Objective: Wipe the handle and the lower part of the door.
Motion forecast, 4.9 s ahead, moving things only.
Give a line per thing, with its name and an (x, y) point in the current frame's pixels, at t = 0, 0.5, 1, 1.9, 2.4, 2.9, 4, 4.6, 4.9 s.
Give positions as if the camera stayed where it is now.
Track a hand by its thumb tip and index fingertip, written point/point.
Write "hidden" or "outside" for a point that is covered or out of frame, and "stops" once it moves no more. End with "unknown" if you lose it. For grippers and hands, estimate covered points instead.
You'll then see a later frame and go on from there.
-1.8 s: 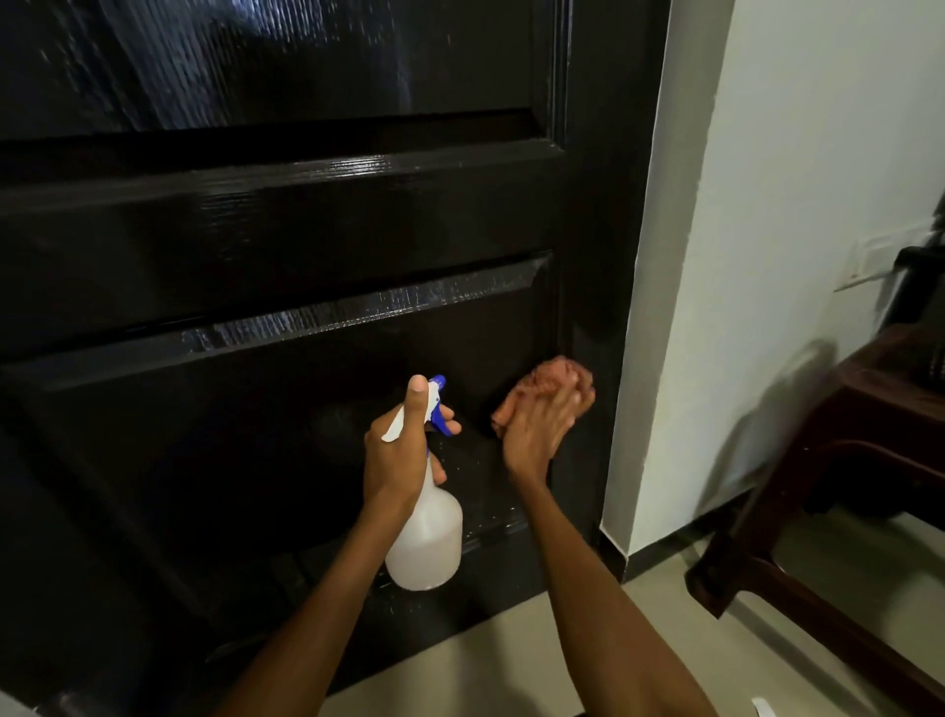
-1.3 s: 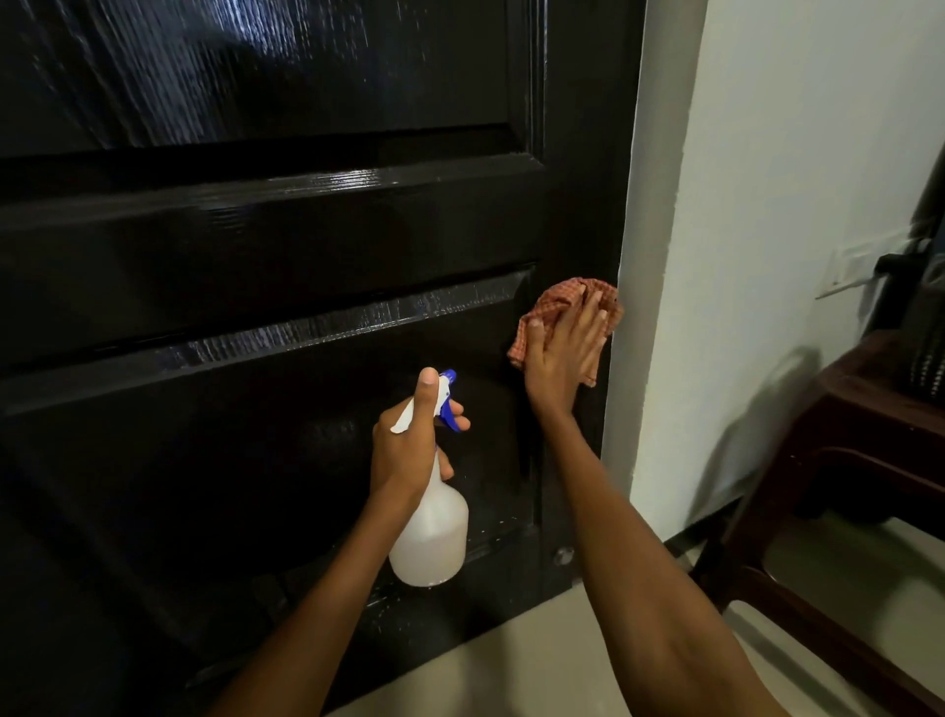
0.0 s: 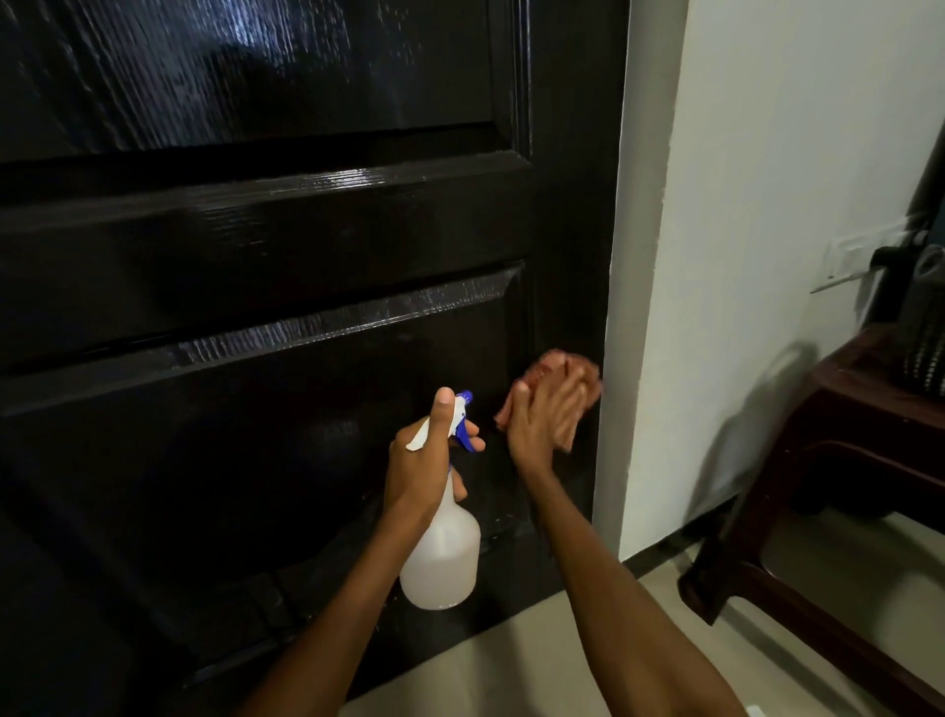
white spray bottle with blue trigger: (442, 528) (423, 574) (407, 613) (400, 631) (327, 682) (298, 684) outside outside outside
red checkered cloth: (552, 392) (553, 396) (553, 400) (506, 524) (490, 452) (469, 520) (481, 536) (439, 534) (498, 533)

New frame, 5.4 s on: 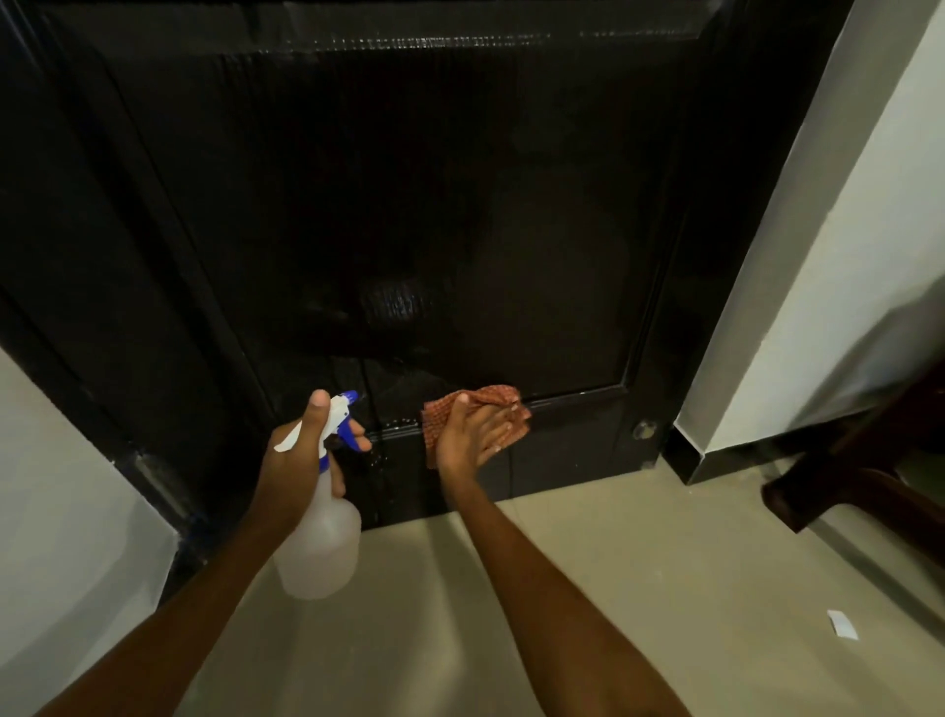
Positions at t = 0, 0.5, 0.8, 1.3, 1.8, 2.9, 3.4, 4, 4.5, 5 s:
white spray bottle with blue trigger: (320, 517) (366, 522) (379, 522) (315, 517) (297, 508) (234, 529) (248, 556) (268, 549) (286, 556) (296, 546)
red checkered cloth: (472, 418) (521, 410) (586, 396) (406, 410) (532, 343) (438, 418) (462, 440) (436, 441) (505, 434) (468, 442)
left hand: (317, 391)/(360, 434) (373, 409)/(409, 446) (382, 410)/(419, 447) (300, 399)/(340, 439) (269, 393)/(321, 425) (216, 404)/(264, 437) (254, 432)/(295, 467) (277, 424)/(313, 459) (295, 433)/(330, 467) (307, 425)/(339, 461)
right hand: (467, 392)/(505, 401) (521, 390)/(550, 393) (596, 373)/(621, 379) (382, 452)/(367, 407) (507, 333)/(547, 319) (427, 459)/(408, 416) (423, 446)/(451, 417) (425, 485)/(403, 447) (470, 428)/(502, 413) (442, 456)/(460, 417)

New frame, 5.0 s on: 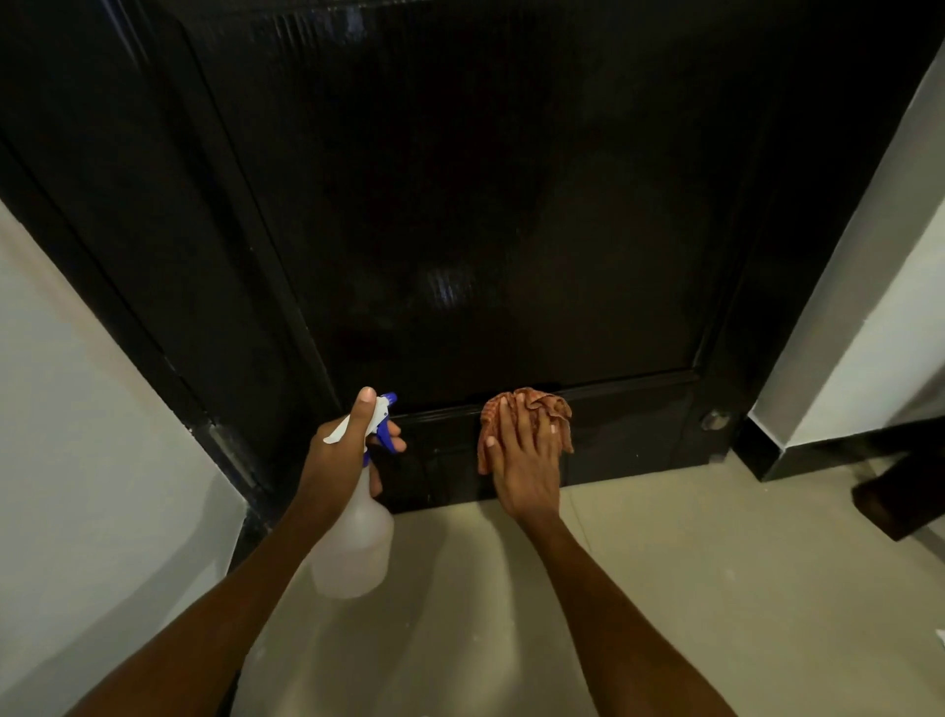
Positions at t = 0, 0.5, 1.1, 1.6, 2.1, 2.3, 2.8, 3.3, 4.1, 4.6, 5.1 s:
white spray bottle with blue trigger: (356, 517) (357, 531) (223, 586) (197, 515) (200, 517) (194, 556) (238, 619) (264, 638) (268, 663) (270, 686) (267, 690)
red checkered cloth: (524, 424) (576, 414) (365, 438) (317, 311) (337, 330) (361, 385) (368, 298) (393, 429) (406, 444) (369, 457) (340, 506)
left hand: (368, 398)/(397, 437) (359, 410)/(391, 450) (195, 437)/(262, 469) (148, 363)/(232, 398) (162, 373)/(237, 405) (174, 402)/(244, 435) (214, 479)/(271, 497) (194, 527)/(249, 529) (201, 542)/(256, 572) (204, 560)/(264, 580) (202, 564)/(259, 588)
right hand: (497, 438)/(516, 399) (542, 408)/(571, 392) (344, 477)/(325, 438) (295, 358)/(272, 303) (342, 394)/(299, 352) (376, 418)/(317, 405) (353, 338)/(330, 286) (420, 453)/(367, 448) (426, 466)/(373, 459) (390, 490)/(342, 473) (356, 527)/(301, 528)

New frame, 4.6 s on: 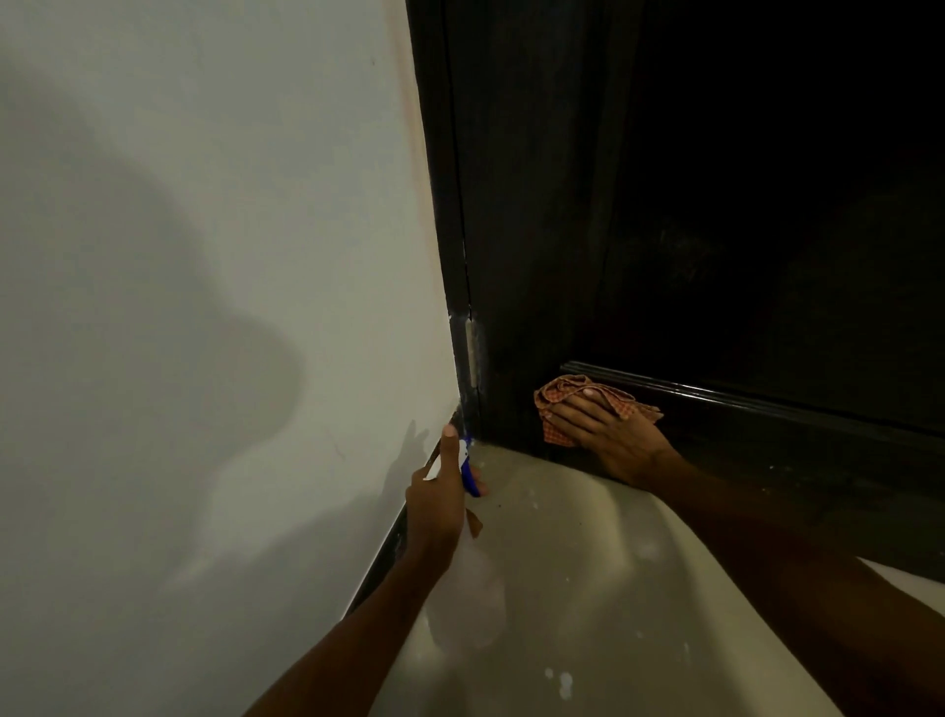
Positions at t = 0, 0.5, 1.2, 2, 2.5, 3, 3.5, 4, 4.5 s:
white spray bottle with blue trigger: (465, 566) (457, 567) (447, 512) (457, 526) (450, 538) (452, 543) (470, 566) (476, 577) (484, 584)
red checkered cloth: (586, 407) (532, 440) (514, 296) (483, 387) (484, 310) (492, 402) (514, 428) (626, 439) (538, 377)
left hand: (445, 433)/(478, 474) (441, 436)/(462, 477) (411, 400)/(451, 427) (418, 413)/(449, 428) (417, 428)/(453, 447) (420, 436)/(454, 458) (448, 456)/(480, 488) (455, 460)/(484, 489) (470, 466)/(491, 492)
right hand: (594, 447)/(557, 411) (539, 465)/(494, 443) (493, 331)/(477, 285) (495, 408)/(462, 393) (477, 359)/(456, 327) (496, 427)/(471, 410) (519, 458)/(490, 448) (660, 487)/(617, 462) (552, 419)/(515, 384)

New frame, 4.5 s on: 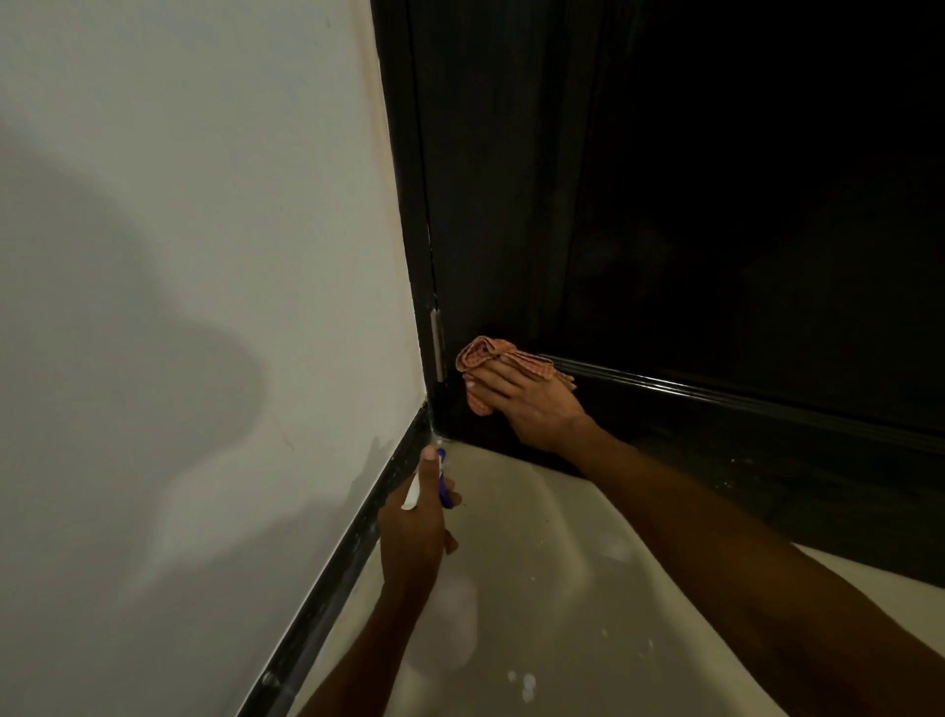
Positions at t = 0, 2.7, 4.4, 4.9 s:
white spray bottle with blue trigger: (443, 581) (561, 477) (749, 556) (882, 546)
red checkered cloth: (505, 370) (855, 502) hidden outside
left hand: (430, 457)/(454, 486) (611, 352)/(615, 401) (830, 439)/(831, 489) outside/(943, 484)
right hand: (519, 412)/(482, 377) (914, 497)/(892, 517) unknown

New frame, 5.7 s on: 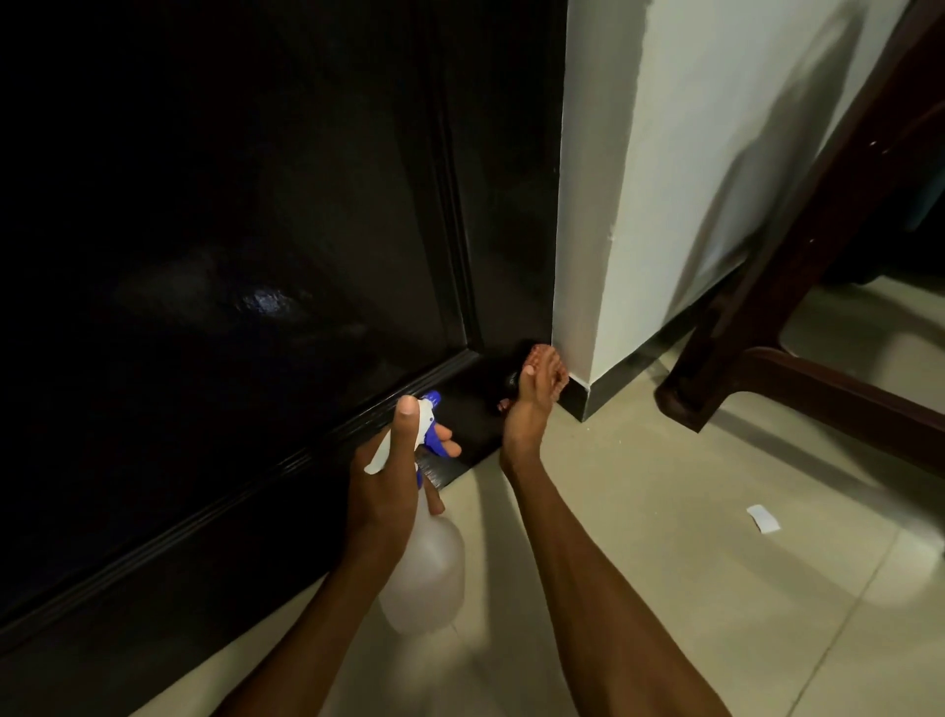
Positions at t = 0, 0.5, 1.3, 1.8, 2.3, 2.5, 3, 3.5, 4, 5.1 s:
white spray bottle with blue trigger: (422, 535) (440, 528) (380, 564) (335, 608) (159, 712) outside hidden hidden hidden hidden
red checkered cloth: (534, 374) (519, 381) (472, 401) (495, 433) (458, 289) (476, 129) hidden hidden hidden hidden
left hand: (407, 408)/(444, 430) (429, 394)/(466, 429) (344, 409)/(408, 445) (301, 459)/(362, 482) (30, 479)/(218, 494) outside/(93, 309) unknown
right hand: (523, 360)/(546, 352) (531, 365)/(544, 368) (463, 404)/(491, 373) (511, 406)/(510, 405) (467, 247)/(502, 232) (498, 72)/(548, 51) unknown

